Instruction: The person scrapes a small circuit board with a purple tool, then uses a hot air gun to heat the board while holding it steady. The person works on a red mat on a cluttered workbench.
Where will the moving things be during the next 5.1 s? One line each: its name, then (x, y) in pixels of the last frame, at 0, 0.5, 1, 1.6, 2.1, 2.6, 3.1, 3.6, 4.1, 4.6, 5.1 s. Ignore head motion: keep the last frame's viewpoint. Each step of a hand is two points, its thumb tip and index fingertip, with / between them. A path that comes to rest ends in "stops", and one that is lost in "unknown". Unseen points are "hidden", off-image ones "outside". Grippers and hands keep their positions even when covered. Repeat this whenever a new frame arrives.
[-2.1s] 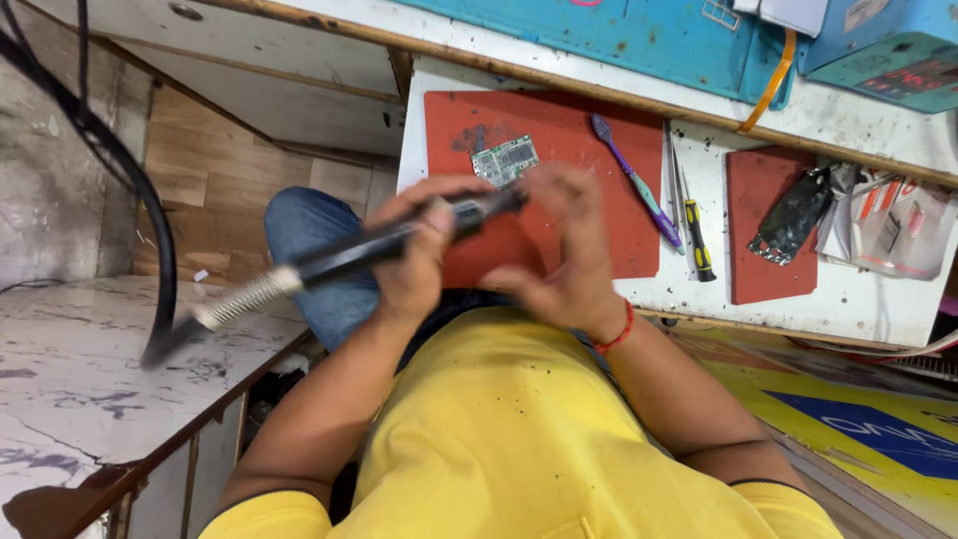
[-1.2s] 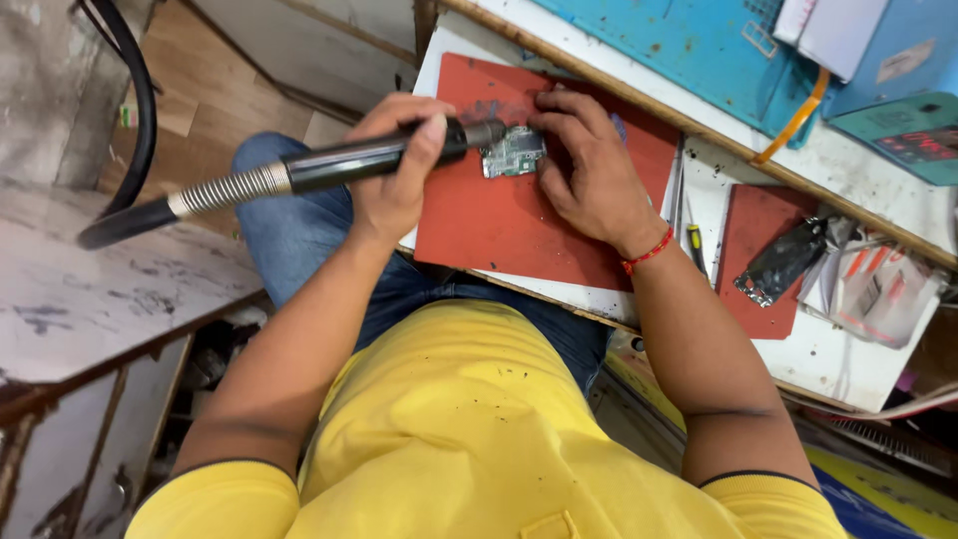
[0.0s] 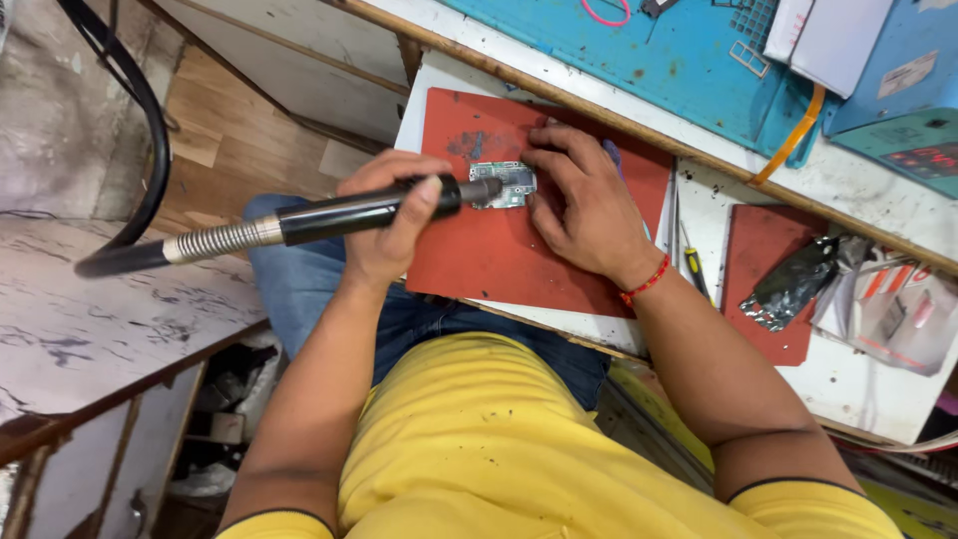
black hot air gun: (337, 217) (324, 208) (328, 200) (322, 213) (333, 210) (336, 210) (332, 213) (332, 210) (336, 217) (344, 225) (333, 214)

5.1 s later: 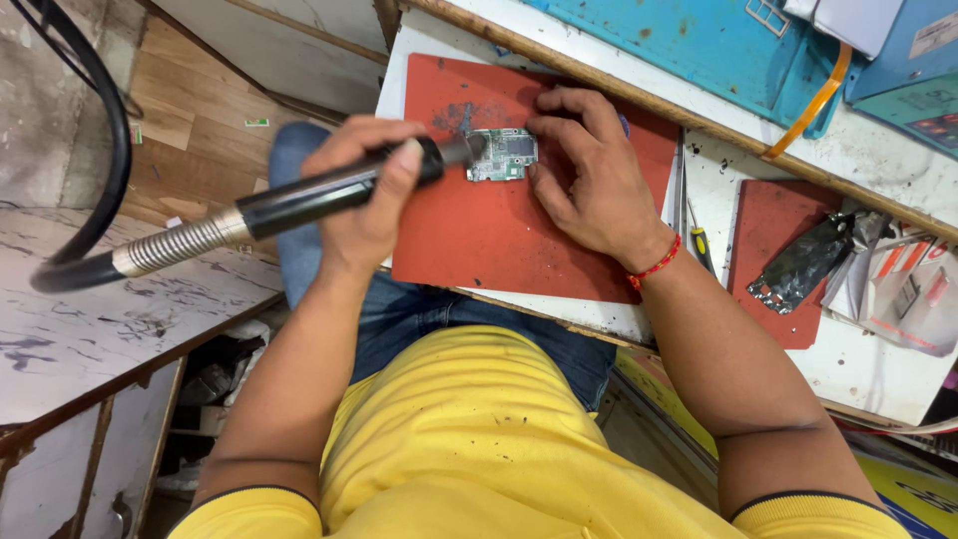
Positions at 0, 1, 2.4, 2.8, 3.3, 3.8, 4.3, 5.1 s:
black hot air gun: (310, 196) (324, 195) (320, 200) (324, 198) (316, 191) (322, 207) (324, 206) (343, 214)
left hand: (420, 158)/(421, 138) (430, 160)/(428, 139) (434, 166)/(430, 142) (431, 167)/(429, 144) (429, 165)/(429, 145) (428, 168)/(428, 144) (438, 172)/(433, 151) (448, 174)/(440, 146)

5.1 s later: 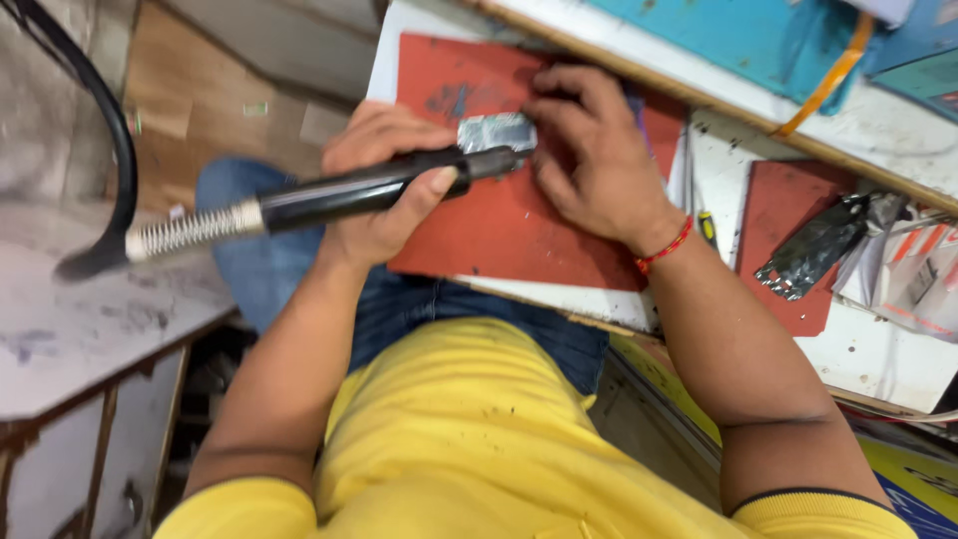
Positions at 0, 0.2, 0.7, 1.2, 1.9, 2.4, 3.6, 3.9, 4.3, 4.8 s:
black hot air gun: (332, 198) (317, 192) (314, 180) (304, 166) (314, 175) (330, 188) (328, 157) (317, 151) (310, 176) (318, 176)
left hand: (441, 156)/(433, 127) (434, 161)/(429, 130) (426, 144)/(420, 121) (427, 145)/(415, 118) (432, 153)/(427, 125) (440, 159)/(431, 128) (435, 125)/(426, 108) (431, 125)/(426, 107) (429, 144)/(420, 121) (433, 150)/(427, 130)

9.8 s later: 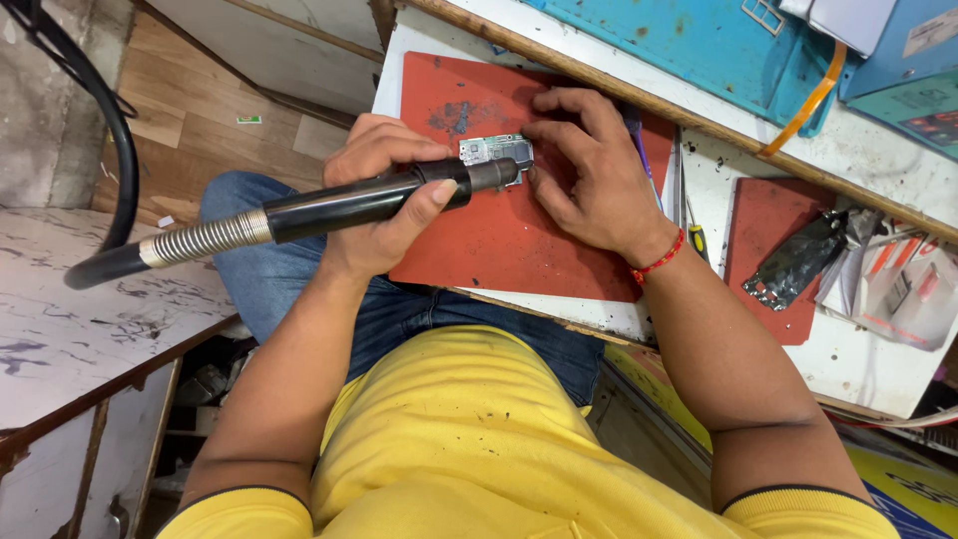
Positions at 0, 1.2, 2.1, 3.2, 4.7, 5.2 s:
black hot air gun: (337, 207) (328, 197) (306, 206) (315, 212) (341, 221) (342, 216)
small green circuit board: (495, 159) (498, 163) (521, 162) (516, 162) (504, 173) (509, 169)
left hand: (445, 173)/(430, 147) (434, 161)/(424, 143) (420, 176)/(415, 159) (434, 183)/(417, 159) (454, 196)/(437, 165) (452, 188)/(434, 158)
right hand: (541, 172)/(535, 130) (541, 174)/(534, 132) (539, 191)/(538, 132) (546, 190)/(534, 135) (546, 187)/(540, 145) (548, 178)/(543, 138)

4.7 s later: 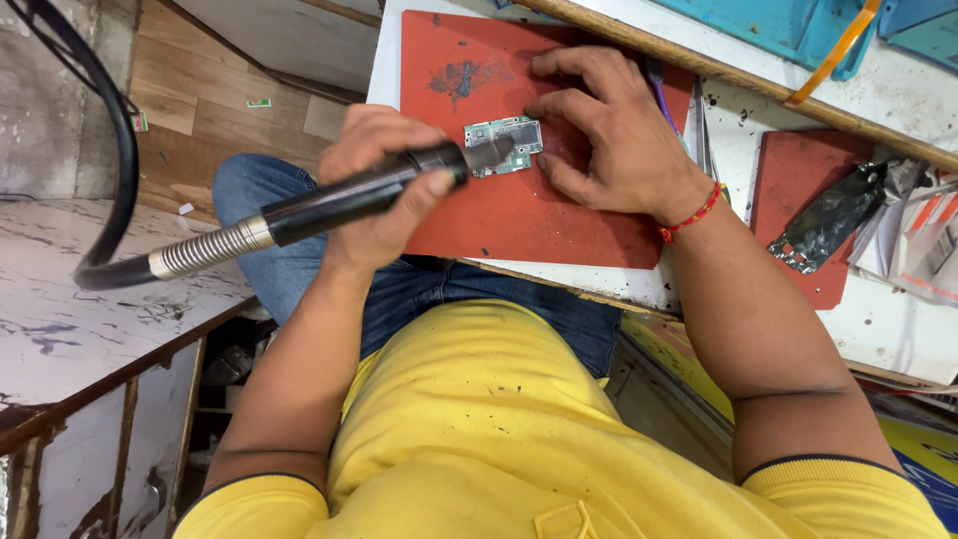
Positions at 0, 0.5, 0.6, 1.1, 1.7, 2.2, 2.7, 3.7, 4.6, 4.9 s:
black hot air gun: (332, 204) (333, 198) (335, 196) (340, 202) (325, 191) (314, 190) (316, 194) (312, 196) (322, 208) (330, 201)
small green circuit board: (503, 145) (508, 142) (505, 140) (501, 136) (503, 142) (501, 141) (503, 127) (517, 118) (523, 125) (535, 120)
left hand: (447, 171)/(429, 140) (445, 163)/(426, 133) (450, 168)/(432, 137) (451, 167)/(433, 135) (447, 163)/(426, 129) (431, 157)/(413, 126) (433, 158)/(416, 130) (426, 154)/(411, 132) (426, 158)/(419, 138) (438, 145)/(424, 126)
right hand: (548, 158)/(539, 113) (549, 148)/(541, 105) (550, 150)/(542, 106) (548, 150)/(541, 106) (548, 149)/(538, 106) (548, 148)/(539, 105) (549, 135)/(542, 91) (553, 148)/(541, 85) (564, 146)/(555, 98) (574, 138)/(565, 87)

